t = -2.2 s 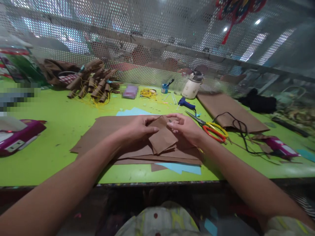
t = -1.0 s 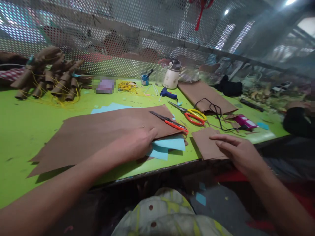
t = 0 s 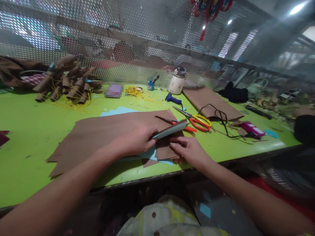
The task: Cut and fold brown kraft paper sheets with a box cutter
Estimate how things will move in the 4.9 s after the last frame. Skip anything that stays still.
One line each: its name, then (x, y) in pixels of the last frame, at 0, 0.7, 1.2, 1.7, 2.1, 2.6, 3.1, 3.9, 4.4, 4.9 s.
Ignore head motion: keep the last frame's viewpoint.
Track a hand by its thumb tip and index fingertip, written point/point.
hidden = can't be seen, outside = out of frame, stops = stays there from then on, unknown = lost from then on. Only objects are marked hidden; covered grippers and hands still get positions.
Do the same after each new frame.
orange-red box cutter: (176, 123) (168, 122) (160, 120) (160, 122) (158, 122) (170, 125) (173, 125) (177, 122) (188, 121) (188, 121)
large brown kraft paper sheet: (117, 134) (121, 132) (121, 132) (121, 132) (121, 132) (125, 130) (127, 128) (126, 126) (129, 126) (128, 128)
stack of brown kraft paper sheets: (117, 144) (136, 151) stops
light blue paper sheet: (171, 130) (174, 159) stops
left hand: (156, 140)/(156, 142) (156, 145)/(156, 149) (152, 149)/(152, 139) (153, 150)/(153, 140) (151, 146)/(151, 143) (148, 139)/(144, 144) (149, 149)/(146, 140) (146, 136)/(145, 142) unknown
right hand: (168, 145)/(165, 143) (169, 121)/(168, 125) (161, 127)/(158, 124) (160, 129)/(159, 128) (160, 127)/(156, 124) (170, 129)/(170, 126) (173, 125)/(172, 125) (175, 129)/(169, 121) (168, 132)/(169, 137) (167, 128)/(172, 133)

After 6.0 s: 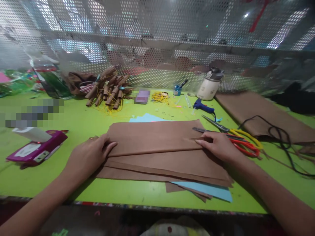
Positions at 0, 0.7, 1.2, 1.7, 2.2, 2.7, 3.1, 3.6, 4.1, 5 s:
left hand: (114, 143)/(108, 145) (114, 145)/(107, 147) (113, 146)/(106, 147) (111, 144)/(110, 148) (116, 151)/(128, 148) (117, 162)/(139, 151) (117, 168)/(138, 152) (117, 165)/(137, 150) (148, 163)/(158, 151) (156, 169)/(159, 151)
right hand: (198, 140)/(201, 145) (198, 141)/(201, 144) (199, 142)/(204, 145) (202, 140)/(198, 133) (202, 141)/(198, 134) (201, 142)/(199, 138) (202, 143)/(200, 138) (203, 141)/(200, 137) (203, 141)/(200, 137) (182, 163)/(169, 152)

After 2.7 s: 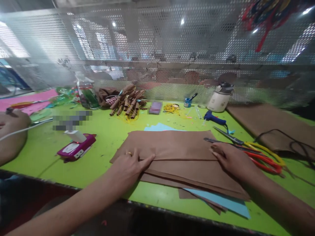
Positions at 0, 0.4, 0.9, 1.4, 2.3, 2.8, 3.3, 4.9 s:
left hand: (135, 163)/(154, 155) (135, 169)/(153, 156) (135, 165)/(151, 154) (162, 167)/(171, 156) (169, 173)/(172, 157) (169, 173)/(172, 157) (168, 173)/(172, 157) (170, 175)/(174, 157)
right hand: (214, 151)/(211, 148) (214, 152)/(213, 148) (216, 151)/(212, 147) (216, 150)/(212, 147) (194, 169)/(182, 158) (182, 176)/(176, 159) stops

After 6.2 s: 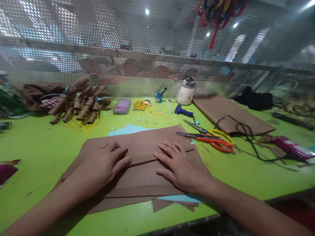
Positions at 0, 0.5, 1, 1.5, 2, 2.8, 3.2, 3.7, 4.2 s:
left hand: (130, 159)/(129, 154) (127, 154)/(122, 157) (125, 155)/(122, 160) (124, 154)/(124, 158) (126, 162)/(131, 162) (153, 188)/(150, 164) (152, 186)/(150, 163) stops
right hand: (158, 172)/(154, 155) (157, 172)/(154, 155) (161, 175)/(152, 159) (160, 176)/(151, 162) (160, 176)/(151, 163) (159, 175)/(151, 162) (159, 177)/(151, 163) (158, 178)/(151, 162) (170, 173)/(170, 154)

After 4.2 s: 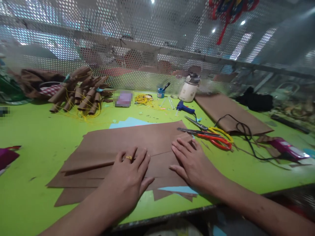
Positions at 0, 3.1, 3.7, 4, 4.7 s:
orange-red box cutter: (204, 135) (204, 135) (197, 134) (195, 133) (203, 145)
left hand: (152, 175)/(151, 157) (163, 148)/(160, 150) (161, 145)/(159, 141) (163, 149)/(160, 143) (163, 153)/(162, 145)
right hand: (170, 166)/(171, 148) (159, 177)/(156, 153) (199, 136)/(198, 135) (198, 136)/(195, 134) (202, 147)/(196, 143)

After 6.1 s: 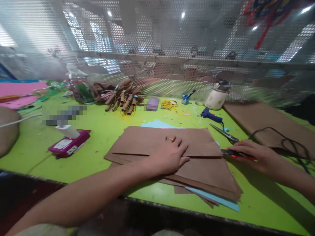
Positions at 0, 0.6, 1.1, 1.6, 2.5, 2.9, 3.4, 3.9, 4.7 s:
orange-red box cutter: (235, 154) (232, 161) (232, 160) (232, 160) (232, 160) (227, 159) (225, 158) (226, 159) (236, 163)
large brown kraft paper sheet: (166, 142) (170, 143) (167, 143) (164, 141) (163, 141) (162, 142) (163, 137) (164, 136) (163, 139)
left hand: (190, 159)/(187, 147) (192, 164)/(191, 151) stops
right hand: (235, 157)/(227, 152) (236, 166)/(227, 158) (237, 164)/(227, 157) (235, 162)/(224, 156) (236, 163)/(225, 156) (228, 162)/(221, 158) (223, 161)/(217, 157) (223, 161)/(219, 158) (241, 166)/(229, 159)

